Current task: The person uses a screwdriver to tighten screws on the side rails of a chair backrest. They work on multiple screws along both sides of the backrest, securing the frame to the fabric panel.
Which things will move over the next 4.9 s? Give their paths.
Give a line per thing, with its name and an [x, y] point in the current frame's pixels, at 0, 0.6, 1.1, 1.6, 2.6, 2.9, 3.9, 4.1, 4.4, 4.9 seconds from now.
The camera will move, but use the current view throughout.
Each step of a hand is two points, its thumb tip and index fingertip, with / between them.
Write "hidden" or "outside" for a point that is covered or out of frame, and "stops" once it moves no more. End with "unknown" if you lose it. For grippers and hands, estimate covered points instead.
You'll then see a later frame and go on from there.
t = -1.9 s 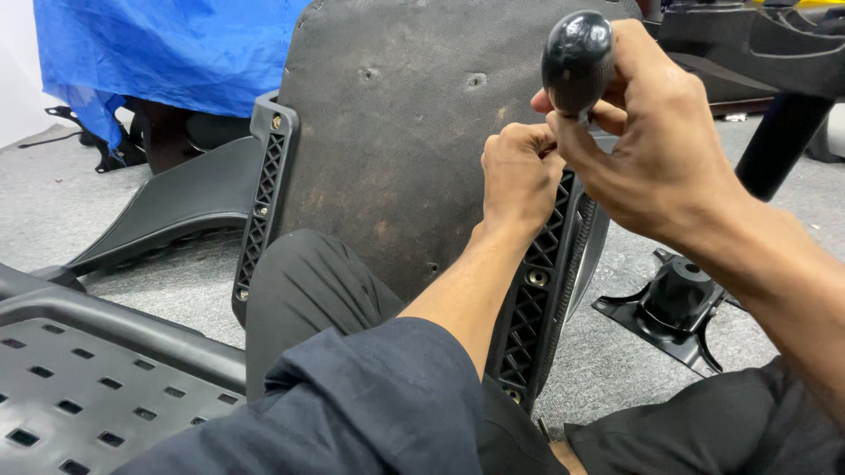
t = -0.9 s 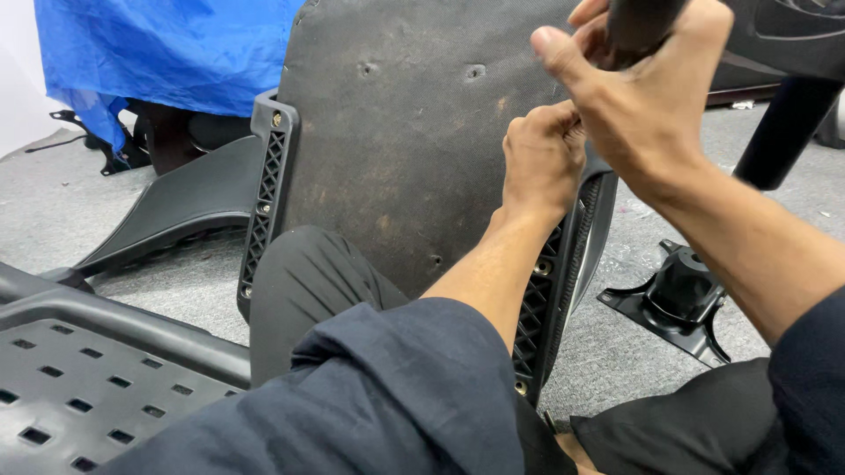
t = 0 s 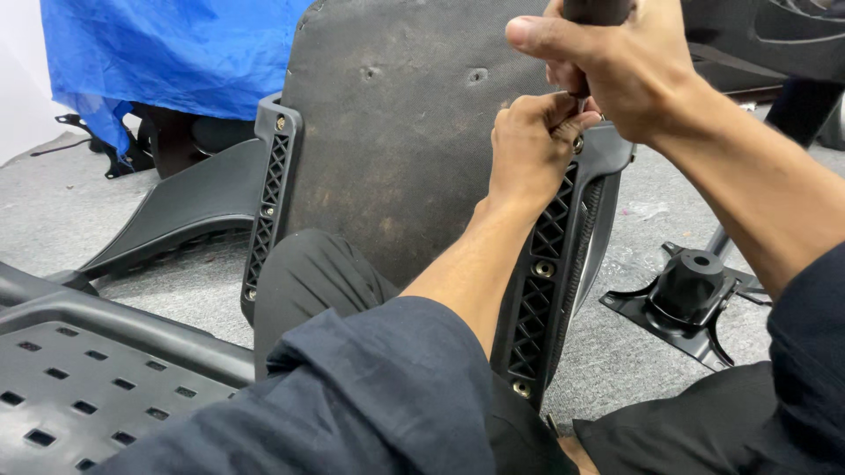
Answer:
black-handled screwdriver: [591, 26] [600, 29] [602, 40] [606, 24] [647, 49] [707, 48] [619, 50] [597, 24] [631, 5] [608, 33]
left hand: [596, 112]/[594, 102] [592, 113]/[590, 104] [600, 125]/[595, 107] [595, 117]/[592, 105] [533, 209]/[518, 186] [541, 196]/[526, 171] [580, 104]/[590, 38] [569, 116]/[590, 68] [576, 105]/[594, 93] [594, 97]/[605, 76]
right hand: [523, 43]/[559, 58] [572, 56]/[613, 36] [570, 79]/[577, 41] [580, 63]/[576, 11] outside/[661, 40] outside/[728, 48] [569, 26]/[626, 61] [543, 35]/[572, 52] outside/[570, 21] [552, 36]/[624, 54]

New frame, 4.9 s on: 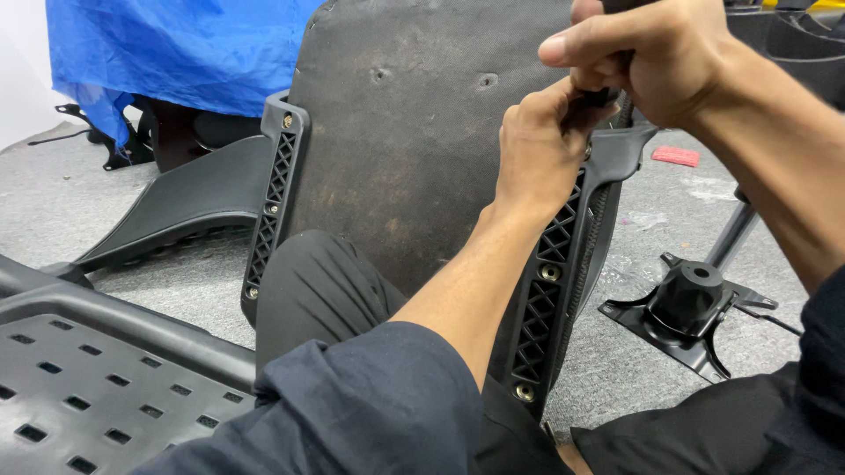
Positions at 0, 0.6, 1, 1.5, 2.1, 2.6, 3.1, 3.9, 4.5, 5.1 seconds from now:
black-handled screwdriver: [615, 46] [620, 51] [635, 63] [638, 38] [593, 82] [601, 103] [561, 133] [665, 189] [676, 226] [681, 193]
left hand: [599, 108]/[610, 87] [590, 123]/[580, 141] [583, 153]/[594, 117] [656, 89]/outside [653, 103]/[608, 62] [663, 128]/[611, 61] [614, 134]/[565, 108] [594, 202]/[541, 147] [592, 216]/[538, 182] [594, 219]/[537, 184]
right hand: [561, 46]/[630, 67] [523, 63]/[591, 38] [550, 71]/[582, 110] [579, 102]/[582, 84] [619, 149]/[568, 162] [570, 124]/[551, 131] [575, 146]/[545, 135] [613, 151]/[589, 144] [600, 163]/[579, 161] [621, 150]/[586, 140]

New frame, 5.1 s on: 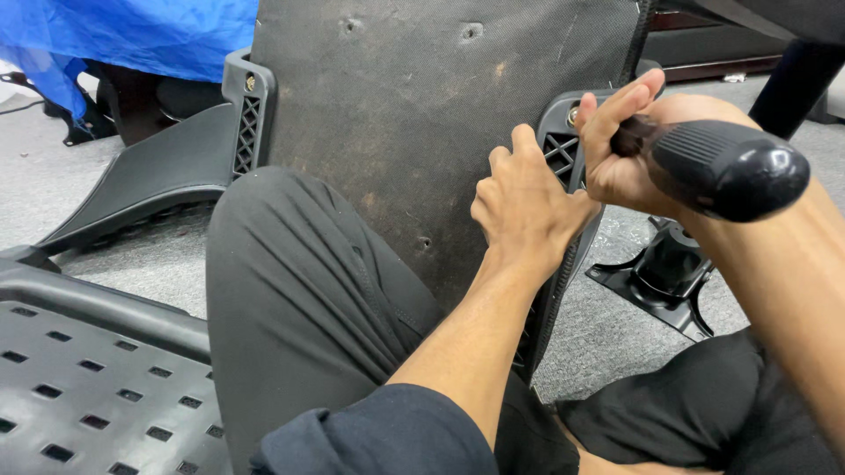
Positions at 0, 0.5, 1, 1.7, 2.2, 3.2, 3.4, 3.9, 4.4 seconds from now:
black-handled screwdriver: [693, 158] [657, 102] [633, 42] outside [728, 17] [699, 2] [672, 7] outside outside
black chair panel with side rails: [412, 139] [419, 134] [411, 141] [411, 141] [411, 141] [411, 141] [411, 141] [389, 158] [392, 155]
left hand: [594, 190]/[531, 152] [590, 196]/[531, 157] [687, 81]/[634, 24] outside/[606, 30] [651, 121]/[580, 47] [584, 112]/[594, 117] [584, 118]/[585, 130] [603, 146]/[567, 114] [617, 137]/[570, 71]
right hand: [625, 110]/[587, 99] [626, 65]/[606, 63] [563, 83]/[566, 92] [572, 58]/[598, 82] [618, 58]/[635, 46] outside outside/[609, 35] outside/[647, 51] outside/[668, 9]

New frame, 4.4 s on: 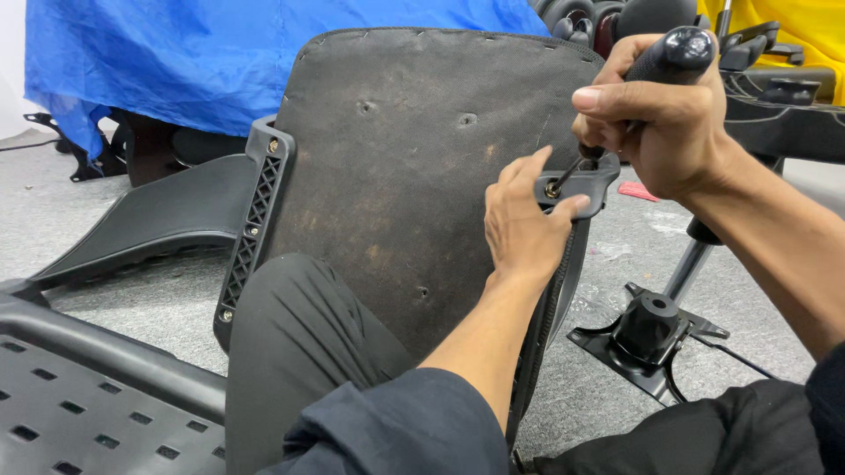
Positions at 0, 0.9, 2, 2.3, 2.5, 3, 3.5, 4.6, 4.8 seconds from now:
black-handled screwdriver: [640, 86] [631, 129] [610, 130] [627, 142] [619, 110] [608, 168] [608, 265] [545, 215] [571, 186]
left hand: [585, 200]/[548, 146] [570, 245]/[530, 213] [531, 280]/[519, 259] [535, 279]/[523, 257] [538, 282]/[519, 247] [542, 276]/[520, 239] [526, 188]/[542, 197] [518, 153]/[540, 188] [509, 177]/[523, 188]
right hand: [588, 95]/[615, 115] [568, 118]/[610, 146] [544, 127]/[589, 121] [550, 139]/[593, 152] [557, 138]/[598, 137] [534, 166]/[570, 174] [566, 243]/[588, 237] [574, 188]/[531, 186] [594, 181]/[565, 153]

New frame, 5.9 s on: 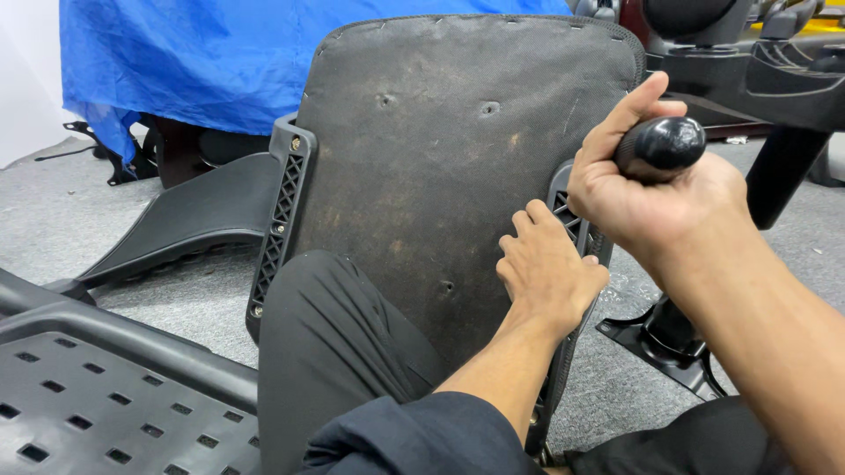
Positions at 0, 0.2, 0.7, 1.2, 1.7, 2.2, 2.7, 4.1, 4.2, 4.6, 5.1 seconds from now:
black-handled screwdriver: [650, 150] [631, 140] [603, 217] [643, 253] [627, 225] [650, 142] [595, 92] [660, 181] [670, 179] [639, 219] [535, 253]
black chair panel with side rails: [436, 195] [435, 198] [429, 198] [428, 200] [430, 196] [443, 187] [443, 187] [437, 173] [439, 175] [438, 172] [433, 158]
left hand: [598, 266]/[544, 224] [595, 264]/[543, 225] [601, 253]/[543, 217] [594, 257]/[539, 219] [589, 262]/[537, 215] [596, 161]/[611, 162] [592, 147]/[593, 141] [603, 244]/[568, 190] [606, 242]/[568, 190] [513, 235]/[481, 183] [488, 236]/[418, 176]
right hand: [642, 109]/[669, 108] [631, 112]/[639, 95] [579, 171]/[572, 182] [594, 204]/[586, 227] [593, 174]/[589, 188] [650, 129]/[605, 116] [611, 186]/[606, 185] [597, 197]/[611, 180] [605, 195]/[621, 178] [589, 231]/[595, 225] [521, 271]/[541, 266]

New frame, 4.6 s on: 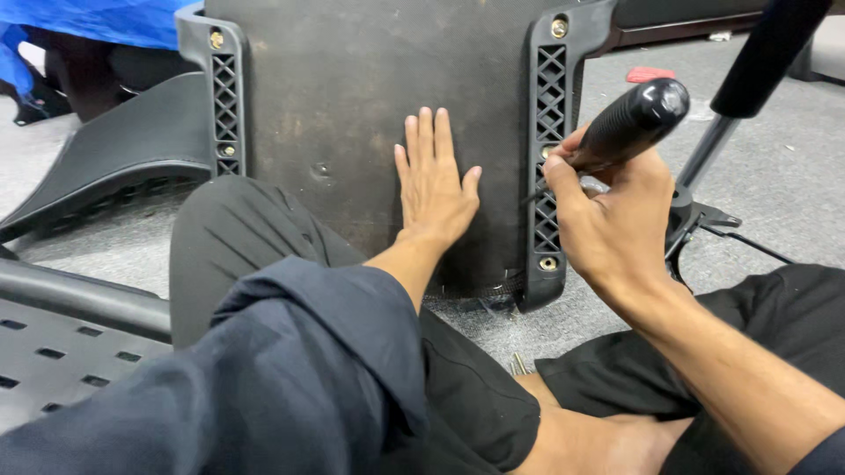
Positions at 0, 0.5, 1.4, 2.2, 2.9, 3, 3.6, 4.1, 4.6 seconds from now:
black-handled screwdriver: [610, 139] [498, 191] [562, 151] [517, 179] [517, 185] [515, 180] [565, 177] [563, 172] [563, 169]
black chair panel with side rails: [383, 99] [375, 82] [418, 87] [420, 80] [460, 85] [463, 82] [486, 74] [495, 74] [488, 74]
left hand: [475, 172]/[436, 113] [447, 175]/[362, 107] [397, 200]/[359, 126] [313, 189]/[260, 188] [348, 194]/[302, 205] [353, 195]/[304, 209] [441, 201]/[419, 231] [455, 209]/[409, 201] [440, 182]/[375, 169]
right hand: [553, 157]/[560, 149] [483, 211]/[505, 205] [544, 170]/[551, 167] [493, 195]/[505, 191] [498, 203]/[503, 192] [497, 200]/[505, 190] [541, 198]/[547, 193] [531, 184]/[536, 190] [515, 184]/[525, 185]

